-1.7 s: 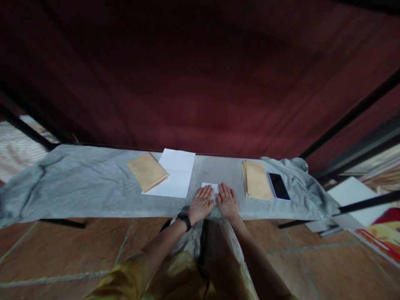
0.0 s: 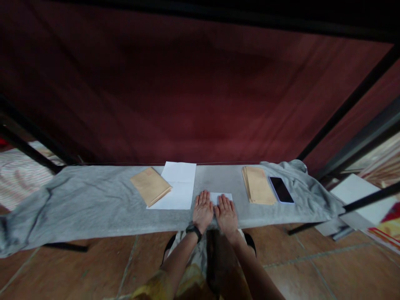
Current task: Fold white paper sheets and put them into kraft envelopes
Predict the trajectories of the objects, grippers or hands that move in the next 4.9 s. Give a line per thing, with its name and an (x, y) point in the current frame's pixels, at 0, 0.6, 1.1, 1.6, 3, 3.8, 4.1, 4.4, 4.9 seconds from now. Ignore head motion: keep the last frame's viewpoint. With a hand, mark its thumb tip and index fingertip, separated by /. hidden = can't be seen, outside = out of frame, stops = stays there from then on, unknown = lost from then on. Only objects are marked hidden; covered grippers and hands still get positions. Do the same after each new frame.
right hand: (217, 208)/(220, 198) (227, 207)/(231, 198) (230, 208)/(232, 198) (231, 206)/(234, 197) (225, 207)/(230, 197) (228, 207)/(231, 199) (232, 208)/(232, 199) (235, 211)/(232, 200) (236, 213)/(232, 200)

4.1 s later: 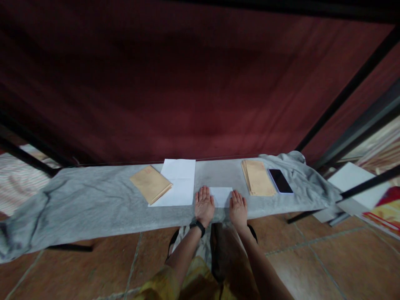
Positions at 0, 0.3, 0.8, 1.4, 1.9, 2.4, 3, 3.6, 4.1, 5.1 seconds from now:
left hand: (211, 198)/(208, 188) (211, 198)/(208, 188) (214, 198)/(208, 188) (214, 198)/(208, 188) (214, 198)/(208, 188) (220, 202)/(218, 191) (219, 201)/(216, 191) (219, 201)/(214, 190) (217, 200)/(210, 189) (216, 199)/(210, 188)
right hand: (233, 201)/(233, 192) (236, 204)/(233, 194) (237, 206)/(233, 194) (231, 203)/(229, 193) (225, 201)/(225, 192) (225, 201)/(225, 192) (225, 201)/(225, 192) (225, 201)/(227, 192) (228, 203)/(232, 193) (232, 203)/(234, 194)

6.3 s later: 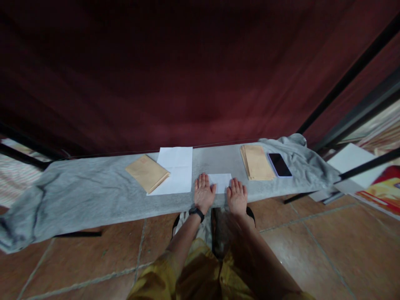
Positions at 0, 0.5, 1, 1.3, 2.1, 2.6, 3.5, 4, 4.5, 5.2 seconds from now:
right hand: (230, 189)/(232, 181) (230, 189)/(232, 180) (230, 190)/(232, 181) (229, 190)/(232, 180) (230, 190)/(232, 181) (230, 190)/(232, 181) (228, 189)/(230, 179) (228, 189)/(230, 180) (232, 190)/(233, 181) (236, 183)/(232, 184)

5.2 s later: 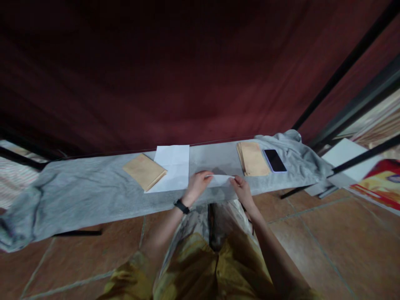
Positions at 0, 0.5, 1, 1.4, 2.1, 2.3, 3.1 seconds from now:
folded white paper: (219, 179) (214, 182) stops
kraft envelope: (144, 171) (144, 171) (144, 171) (144, 171) (143, 169) (142, 169) (189, 186)
left hand: (211, 177)/(213, 176) (202, 180)/(205, 174) (207, 187)/(204, 177) (163, 180)/(162, 174) (155, 181)/(155, 182) (152, 181)/(154, 181) (208, 209)/(208, 195)
right hand: (231, 179)/(228, 180) (228, 176)/(227, 172) (219, 183)/(220, 174) (220, 183)/(221, 174) (220, 183)/(221, 174) (220, 183)/(221, 174) (207, 200)/(203, 198)

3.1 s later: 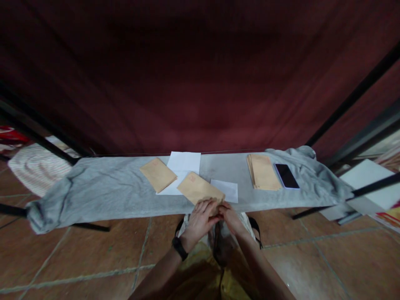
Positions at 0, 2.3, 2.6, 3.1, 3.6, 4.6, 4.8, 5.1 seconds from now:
folded white paper: (225, 191) (225, 191) (225, 191) (222, 189) (223, 190) (236, 217) (232, 219) (229, 216)
kraft envelope: (200, 191) (215, 232) (215, 228) (196, 219) (188, 222) (195, 230) (199, 229) (205, 232)
left hand: (216, 217)/(217, 203) (215, 244)/(225, 218) (214, 243)/(222, 217) (198, 226)/(196, 205) (191, 229)/(188, 208) (199, 243)/(197, 213) (203, 243)/(201, 213) (209, 244)/(208, 215)
right hand: (216, 207)/(212, 205) (233, 224)/(227, 225) (232, 223)/(230, 225) (235, 189)/(239, 189) (232, 190)/(235, 190) (246, 215)/(245, 216) (237, 216)/(236, 218) (230, 221)/(224, 221)

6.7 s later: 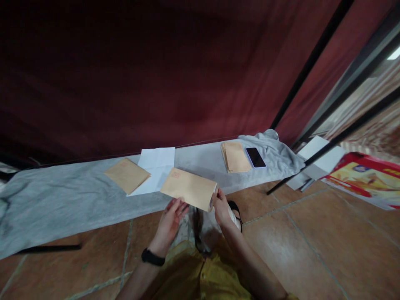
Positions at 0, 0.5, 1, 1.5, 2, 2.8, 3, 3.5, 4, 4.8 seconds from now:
kraft envelope: (189, 188) (193, 179) (195, 171) (195, 172) (197, 168) (196, 167) (196, 169) (195, 169) (196, 171) (195, 167)
left hand: (180, 201)/(177, 198) (191, 186)/(188, 183) (194, 179)/(190, 175) (185, 178)/(187, 167) (189, 177)/(190, 166) (207, 171)/(207, 163) (207, 180)/(207, 170) (202, 194)/(206, 185) (203, 194)/(207, 185) (196, 186)/(201, 181)
right hand: (211, 192)/(210, 191) (210, 188)/(208, 188) (208, 182)/(208, 183) (206, 181)/(203, 174) (205, 180)/(202, 171) (209, 176)/(205, 175) (210, 177)/(206, 177) (205, 177)/(200, 173) (196, 166)/(195, 158) (199, 179)/(195, 172)

